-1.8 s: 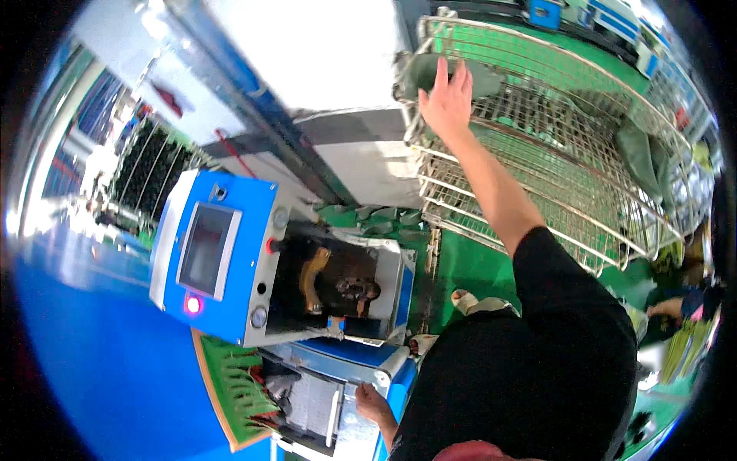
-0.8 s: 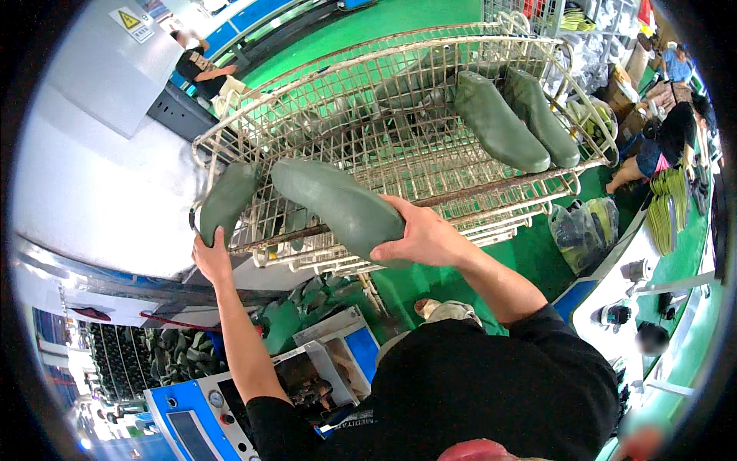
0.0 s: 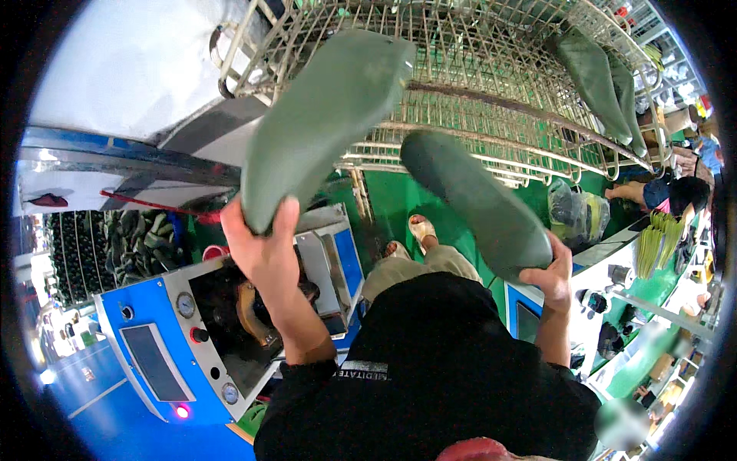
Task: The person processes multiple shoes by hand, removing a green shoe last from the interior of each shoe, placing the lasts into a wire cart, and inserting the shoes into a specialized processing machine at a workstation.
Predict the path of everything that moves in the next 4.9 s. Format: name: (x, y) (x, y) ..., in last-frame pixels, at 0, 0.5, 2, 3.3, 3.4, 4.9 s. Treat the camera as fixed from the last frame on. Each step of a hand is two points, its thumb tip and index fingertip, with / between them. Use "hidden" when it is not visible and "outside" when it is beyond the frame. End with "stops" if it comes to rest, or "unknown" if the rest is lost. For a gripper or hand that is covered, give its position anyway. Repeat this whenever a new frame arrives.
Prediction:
green shoe last: (478, 205) (451, 241) hidden hidden hidden hidden
green shoe last: (322, 118) (386, 246) hidden hidden hidden hidden
green shoe last: (593, 81) (593, 81) (593, 81) (479, 221) (467, 228) hidden
green shoe last: (625, 99) (625, 99) (625, 99) (528, 252) (511, 251) hidden
left hand: (292, 196)/(255, 188) (376, 267)/(360, 261) (592, 159)/(595, 117) (459, 215)/(458, 213) (459, 222)/(449, 220) (429, 254)/(422, 256)
right hand: (520, 273)/(523, 226) (456, 252)/(466, 245) (624, 155)/(635, 129) (540, 269)/(536, 265) (515, 261)/(515, 264) (472, 256)/(470, 251)

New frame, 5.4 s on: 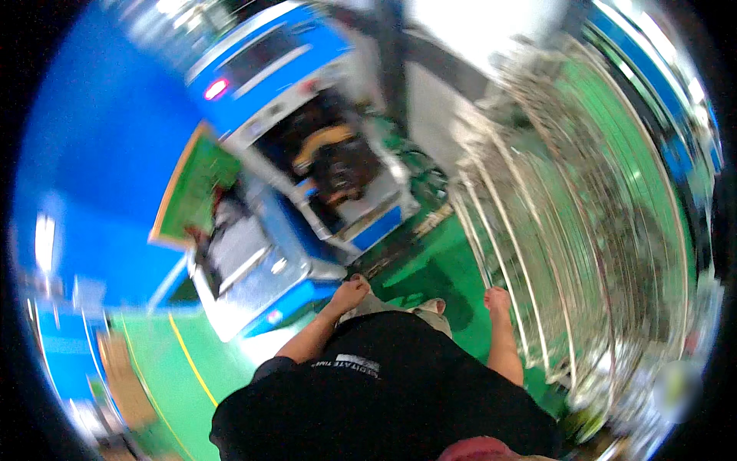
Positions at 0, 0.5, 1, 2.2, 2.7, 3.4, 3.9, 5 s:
black and gray sneaker: hidden (212, 214) (212, 214) (232, 279) (253, 272) (259, 278) stops
black and gray sneaker: hidden (197, 233) (197, 233) (197, 233) (197, 233) (197, 233) (205, 227) (230, 286)
left hand: (365, 286)/(363, 292) (281, 287)/(289, 290) (252, 203)/(248, 221) (255, 312)/(242, 295) (271, 291)/(256, 289) (228, 251)/(218, 246) (226, 237)/(205, 242) (257, 314)/(233, 308)
right hand: (488, 290)/(486, 292) (336, 154)/(336, 144) (250, 105)/(249, 86) (243, 109)/(241, 94) (245, 105)/(243, 93) (248, 112)/(250, 91) (259, 115)/(269, 88) (256, 105)/(257, 92)

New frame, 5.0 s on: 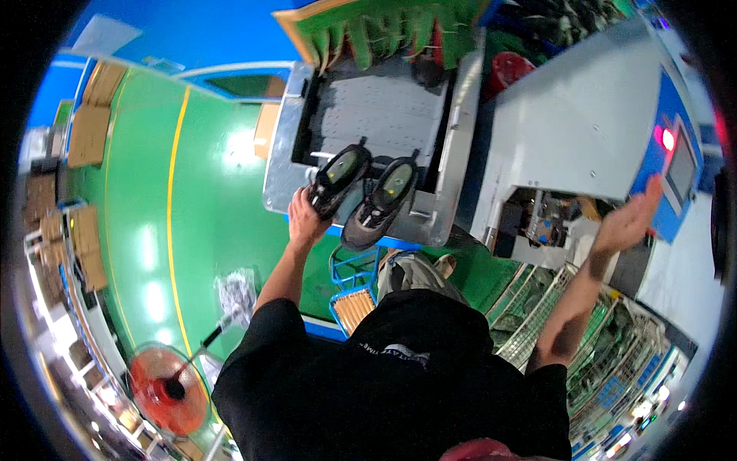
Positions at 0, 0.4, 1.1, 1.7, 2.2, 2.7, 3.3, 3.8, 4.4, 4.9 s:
green shoe last: hidden hidden hidden (616, 316) (614, 328) (647, 348) (646, 341) stops
green shoe last: hidden hidden hidden (586, 349) (564, 404) (616, 390) (628, 373) stops
green shoe last: hidden hidden hidden hidden hidden hidden hidden (569, 448) (554, 435) outside
green shoe last: hidden hidden hidden hidden hidden hidden hidden (529, 453) (536, 448) (541, 444)
left hand: (329, 217)/(306, 189) (313, 200)/(298, 184) (562, 282)/(563, 270) (608, 307)/(611, 296) (626, 315)/(623, 296) (643, 342)/(653, 324) (645, 340)/(656, 327) (587, 452)/(592, 444) (551, 439)/(556, 436) outside
right hand: (642, 199)/(650, 180) (506, 295)/(511, 282) (602, 321)/(601, 340) (570, 349)/(577, 348) (550, 427)/(554, 411) (604, 399)/(606, 402) (591, 418)/(593, 414) outside/(535, 458) (523, 453)/(531, 443) (543, 449)/(539, 445)

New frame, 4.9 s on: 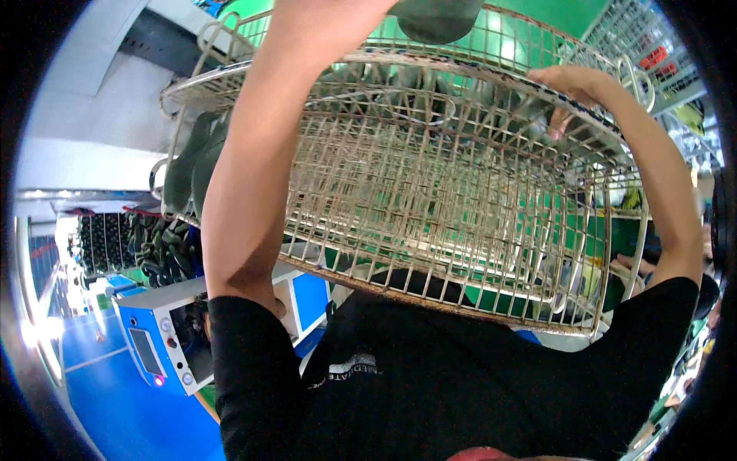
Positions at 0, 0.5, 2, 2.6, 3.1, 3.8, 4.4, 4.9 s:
green shoe last: (438, 18) (149, 195) (255, 312) (337, 258) (316, 185) (297, 204) stops
green shoe last: (530, 111) (596, 58) (255, 182) stops
left hand: outside (125, 243)/(100, 222) (198, 309)/(206, 281) (277, 291)/(297, 279) (316, 312)/(325, 306) (314, 345)/(317, 343) (292, 394)/(289, 403) (280, 418)/(283, 406)
right hand: (540, 100)/(539, 105) (603, 29)/(620, 23) (260, 266)/(254, 225) (345, 322)/(376, 241) (291, 166)/(321, 155) (366, 272)/(336, 231) (306, 327)/(291, 314) (271, 397)/(251, 376)

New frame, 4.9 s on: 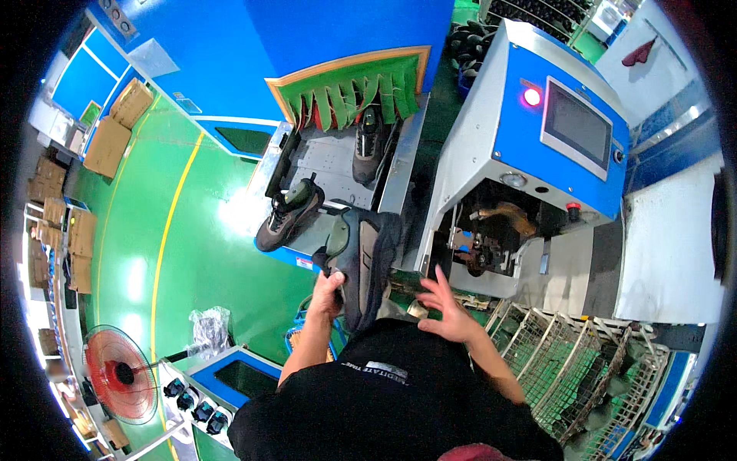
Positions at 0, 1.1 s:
black and gray sneaker: (360, 263) (510, 308)
left hand: (342, 276)/(342, 253) (463, 288)/(465, 283)
right hand: (420, 325)/(438, 268) (542, 311)/(523, 290)

